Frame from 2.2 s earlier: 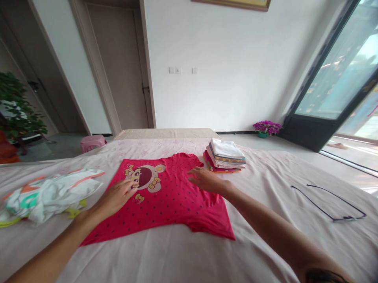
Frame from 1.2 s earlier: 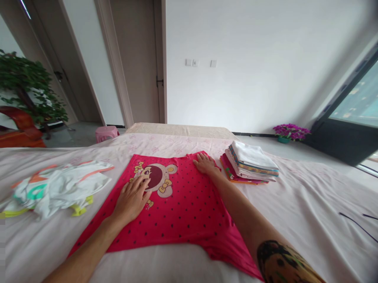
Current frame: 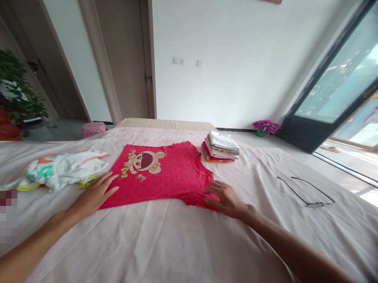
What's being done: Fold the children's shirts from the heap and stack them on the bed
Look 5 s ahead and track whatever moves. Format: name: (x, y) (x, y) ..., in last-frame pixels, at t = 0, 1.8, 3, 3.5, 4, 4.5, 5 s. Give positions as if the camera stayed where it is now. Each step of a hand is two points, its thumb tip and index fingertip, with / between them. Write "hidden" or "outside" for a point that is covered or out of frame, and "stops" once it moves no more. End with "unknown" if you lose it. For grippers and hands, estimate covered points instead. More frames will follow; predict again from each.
red dotted children's shirt with cartoon print: (164, 175) (161, 177) (160, 177) (160, 177) (160, 180) (159, 179) (157, 182)
right hand: (206, 198)/(205, 197) (217, 183)/(210, 185) (193, 179)/(191, 167) (192, 156)/(191, 156) (191, 151)/(192, 150) (199, 161)/(196, 159) (211, 176)/(205, 174)

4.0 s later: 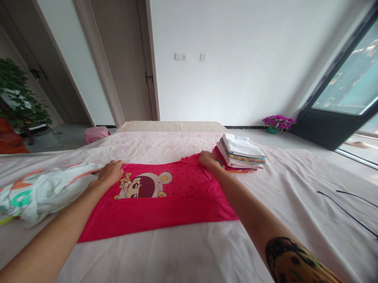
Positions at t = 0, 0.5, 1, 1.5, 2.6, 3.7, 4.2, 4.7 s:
red dotted children's shirt with cartoon print: (165, 197) (164, 202) (161, 206) (161, 206) (162, 205) (162, 205) (175, 207) (191, 209)
left hand: (120, 169)/(123, 164) (100, 190)/(104, 187) (89, 208)/(93, 202) (88, 217)/(93, 211) (126, 205)/(136, 198) (100, 207)/(95, 194) unknown
right hand: (201, 159)/(202, 157) (215, 176)/(209, 173) (233, 199)/(225, 195) (243, 216)/(231, 215) (222, 196)/(213, 185) (217, 193)/(216, 179) stops

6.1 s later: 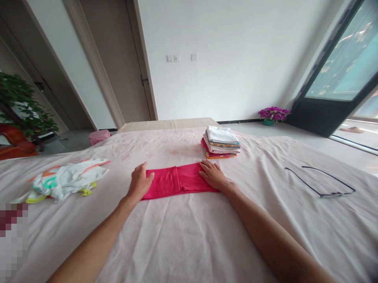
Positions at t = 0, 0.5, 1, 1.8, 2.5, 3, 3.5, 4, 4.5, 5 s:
red dotted children's shirt with cartoon print: (178, 179) (179, 179) (148, 185) (144, 185) (144, 185) (144, 185) (143, 184) (142, 183) (148, 180) (169, 185)
left hand: (154, 172)/(149, 163) (154, 176)/(152, 175) (117, 179)/(111, 174) (175, 204)/(180, 189) (175, 210)/(182, 189) (144, 178)/(148, 174) unknown
right hand: (201, 171)/(199, 164) (214, 161)/(210, 161) (210, 165)/(207, 164) (186, 167)/(182, 164) (172, 173)/(169, 167) (170, 182)/(170, 170) (169, 181)/(168, 171) (149, 202)/(145, 186) (148, 205)/(144, 189) (174, 162)/(168, 169)

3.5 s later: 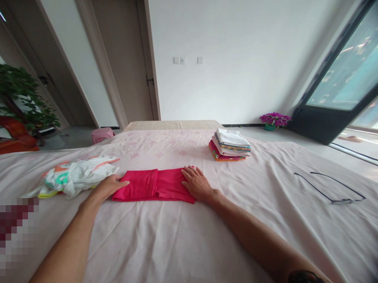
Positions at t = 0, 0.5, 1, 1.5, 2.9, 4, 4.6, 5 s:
red dotted children's shirt with cartoon print: (157, 184) (156, 183) (166, 179) (185, 186) (179, 185) (180, 184) (174, 182) (173, 181)
right hand: (183, 182)/(180, 171) (166, 202)/(160, 186) (166, 205)/(159, 188) (189, 162)/(182, 170) (193, 172)/(191, 164) (190, 171)/(190, 164) (198, 201)/(193, 200) (194, 197)/(191, 199)

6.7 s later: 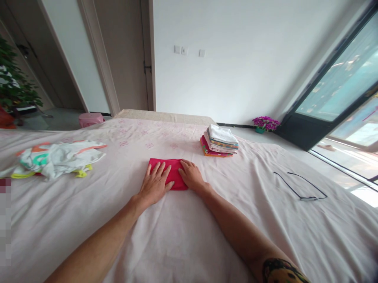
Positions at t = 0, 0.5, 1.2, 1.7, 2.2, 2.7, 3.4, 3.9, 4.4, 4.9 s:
red dotted children's shirt with cartoon print: (168, 173) (168, 172) (170, 168) (222, 114) (225, 126) (225, 132) stops
white children's shirt with orange trim and green print: (59, 159) (59, 159) (59, 159) (59, 159) (59, 159) (59, 159) (59, 159) (59, 159) (59, 159) (39, 155)
left hand: (172, 182)/(171, 167) (172, 181)/(170, 167) (154, 167)/(157, 159) (155, 168)/(157, 163) (155, 169)/(157, 164) (156, 169)/(160, 166) (157, 169)/(161, 167) (157, 170)/(162, 168) (153, 169)/(159, 164) (81, 153)/(79, 148)
right hand: (181, 169)/(180, 161) (175, 168)/(178, 171) (179, 159)/(179, 158) (230, 110)/(229, 110) (233, 123)/(233, 124) (233, 130)/(233, 133) (216, 124)/(215, 120) (211, 130)/(210, 127) (187, 162)/(186, 156) (185, 168)/(184, 161)

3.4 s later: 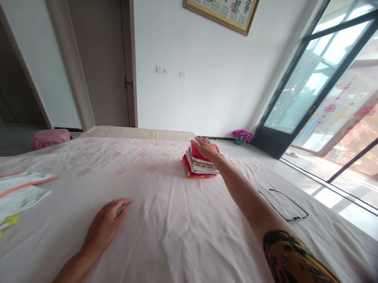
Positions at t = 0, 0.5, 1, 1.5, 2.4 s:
white children's shirt with orange trim and green print: (21, 193) (21, 193) (21, 193) (8, 193) (162, 194)
left hand: (124, 208)/(131, 203) (123, 209)/(131, 205) (117, 210)/(127, 200) outside (103, 216)/(110, 206)
right hand: (195, 144)/(195, 139) (191, 150)/(190, 146) (163, 193)/(164, 183) (162, 201)/(162, 190) (166, 202)/(164, 190)

